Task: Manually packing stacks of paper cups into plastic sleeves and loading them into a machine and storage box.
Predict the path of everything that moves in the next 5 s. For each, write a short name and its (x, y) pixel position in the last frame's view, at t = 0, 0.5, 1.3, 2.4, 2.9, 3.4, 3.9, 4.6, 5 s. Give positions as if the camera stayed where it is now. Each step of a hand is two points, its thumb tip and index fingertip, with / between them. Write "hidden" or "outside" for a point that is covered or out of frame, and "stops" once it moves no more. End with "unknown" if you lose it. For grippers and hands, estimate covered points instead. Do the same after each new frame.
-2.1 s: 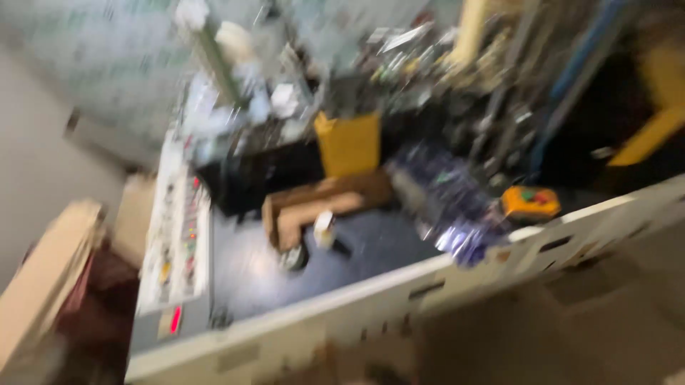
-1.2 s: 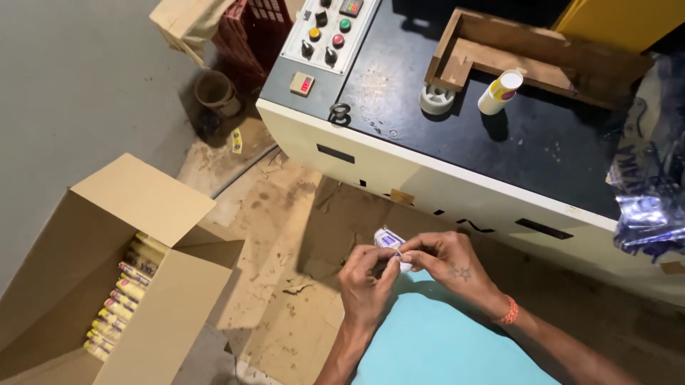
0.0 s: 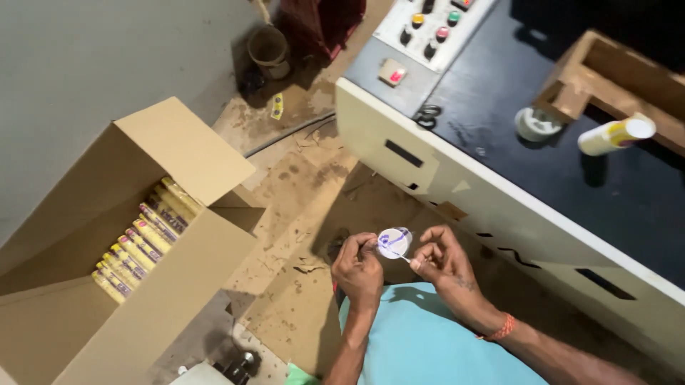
paper cup stack wrapped in printed plastic: (394, 243) (313, 242) hidden hidden hidden hidden hidden hidden hidden
long stack of yellow paper cups: hidden hidden hidden outside hidden outside outside (556, 113) (571, 93)
left hand: (371, 237)/(371, 236) (294, 251)/(278, 238) (345, 247)/(343, 244) unknown
right hand: (414, 261)/(423, 243) (327, 242)/(328, 231) (453, 264)/(459, 248) outside unknown

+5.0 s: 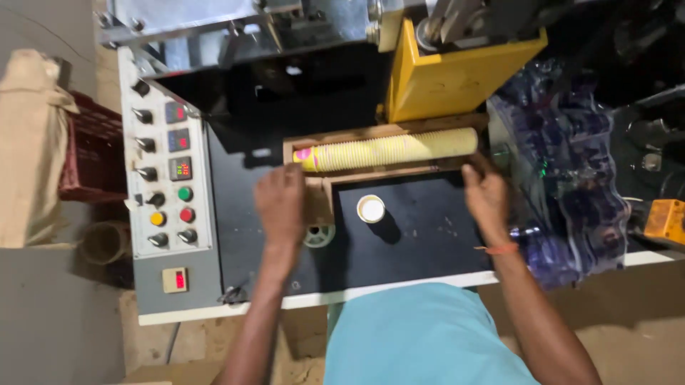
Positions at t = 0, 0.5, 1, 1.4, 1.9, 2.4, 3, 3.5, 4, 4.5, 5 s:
long stack of yellow paper cups: (385, 150) (384, 148) (381, 145) (384, 145) (380, 145) (382, 150) (392, 157) (383, 142) (379, 143) (392, 178) (392, 178)
short stack of yellow paper cups: hidden hidden hidden hidden hidden hidden hidden hidden hidden (448, 230) (446, 253)
left hand: (307, 184)/(304, 163) (315, 183)/(294, 152) (337, 201)/(309, 163) (316, 194)/(287, 156) (340, 195)/(309, 149) (342, 191)/(315, 150) (390, 241)/(374, 200) (417, 157)/(417, 129) (435, 151)/(433, 120) (440, 258)/(450, 225) (429, 320)/(435, 298)
right hand: (471, 166)/(479, 150) (456, 173)/(474, 170) (419, 182)/(420, 147) (408, 186)/(415, 144) (394, 178)/(395, 140) (466, 165)/(473, 142) (421, 230)/(421, 206) (448, 154)/(456, 122) (448, 149)/(451, 120) (443, 248)/(449, 218) (503, 293)/(509, 281)

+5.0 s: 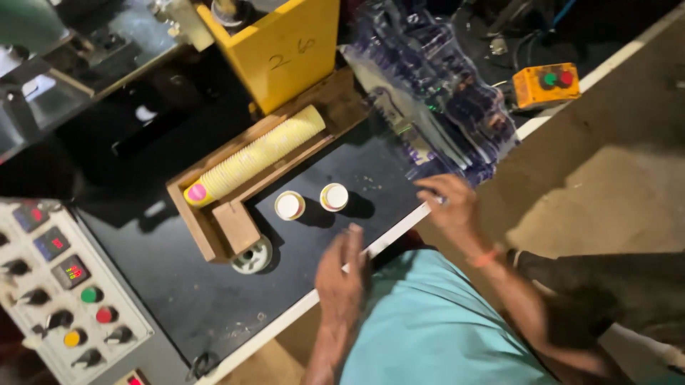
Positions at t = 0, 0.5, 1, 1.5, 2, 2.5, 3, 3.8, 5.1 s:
long stack of yellow paper cups: (255, 156) (255, 156) (255, 156) (255, 156) (255, 156) (255, 156) (255, 156) (255, 156) (250, 136)
clear plastic sleeve with blue print: hidden (410, 162) (410, 162) (401, 151) (396, 169) (412, 176) (422, 300) (389, 377) (268, 267)
left hand: (362, 250)/(354, 227) (447, 205)/(438, 193) (458, 223)/(442, 221) (433, 222)/(432, 224) (393, 239)/(388, 226) (427, 250)/(426, 252) (433, 347)/(423, 347) outside (192, 181)/(175, 164)
right hand: (418, 196)/(417, 183) (518, 143)/(518, 132) (491, 180)/(486, 166) (458, 202)/(441, 183) (436, 184)/(438, 183) (473, 246)/(462, 209) (451, 326)/(433, 312) outside (311, 120)/(282, 93)

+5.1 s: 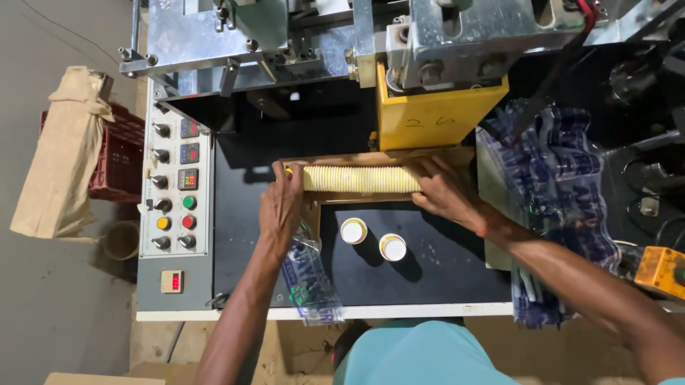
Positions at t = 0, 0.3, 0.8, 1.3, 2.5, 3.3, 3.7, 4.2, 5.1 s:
long stack of yellow paper cups: (358, 179) (361, 201) outside outside outside outside outside outside outside
clear plastic sleeve with blue print: (308, 280) (276, 292) (249, 355) outside outside outside outside outside outside
left hand: (295, 189)/(290, 171) (260, 211)/(270, 173) (256, 380)/(282, 356) outside outside outside outside outside outside
right hand: (415, 193)/(404, 162) (432, 244)/(429, 202) outside/(341, 368) outside outside outside outside outside outside

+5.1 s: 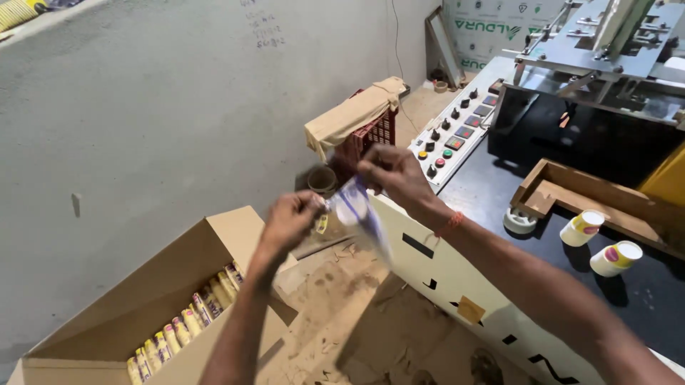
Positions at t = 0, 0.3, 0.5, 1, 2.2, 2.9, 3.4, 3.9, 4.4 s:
long stack of yellow paper cups: (364, 222) (382, 282) (321, 141) (384, 285) (432, 369) (442, 361) (449, 357) (393, 296) (353, 334)
clear plastic sleeve with blue print: (362, 218) (380, 277) (322, 143) (384, 285) (432, 367) (443, 360) (449, 355) (393, 296) (353, 334)
left hand: (321, 202)/(327, 214) (328, 209)/(329, 224) (331, 215)/(332, 229) (363, 318)/(362, 311) (427, 347)/(425, 336) unknown
right hand: (361, 166)/(363, 177) (364, 178)/(369, 185) (371, 200)/(379, 202) (403, 310)/(401, 314) (443, 340)/(440, 337) unknown

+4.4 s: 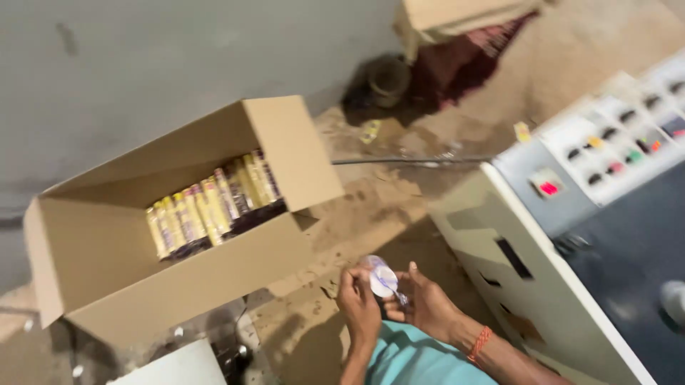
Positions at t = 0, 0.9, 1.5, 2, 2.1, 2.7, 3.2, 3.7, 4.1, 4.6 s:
long stack of yellow paper cups: (381, 278) (158, 224) hidden hidden hidden hidden hidden hidden hidden hidden
short stack of yellow paper cups: outside outside outside outside outside (684, 297) outside outside (681, 206) (679, 208)
short stack of yellow paper cups: outside outside outside outside outside outside outside outside (680, 241) (675, 241)
clear plastic sleeve with blue print: (381, 278) (158, 224) hidden hidden hidden hidden hidden hidden hidden hidden
left hand: (361, 271)/(365, 273) (196, 250)/(155, 254) (450, 331)/(461, 323) (638, 306)/outside (633, 301)/(684, 295) (627, 285)/(657, 283) (663, 316)/outside (655, 234)/outside (640, 238)/(663, 195) (627, 247)/(660, 200)
right hand: (400, 270)/(389, 278) (442, 312)/(452, 302) (448, 364)/(451, 354) (609, 338)/(677, 338) (619, 326)/(668, 325) (664, 366)/outside (673, 351)/outside (678, 260)/outside (640, 262)/outside (655, 253)/outside

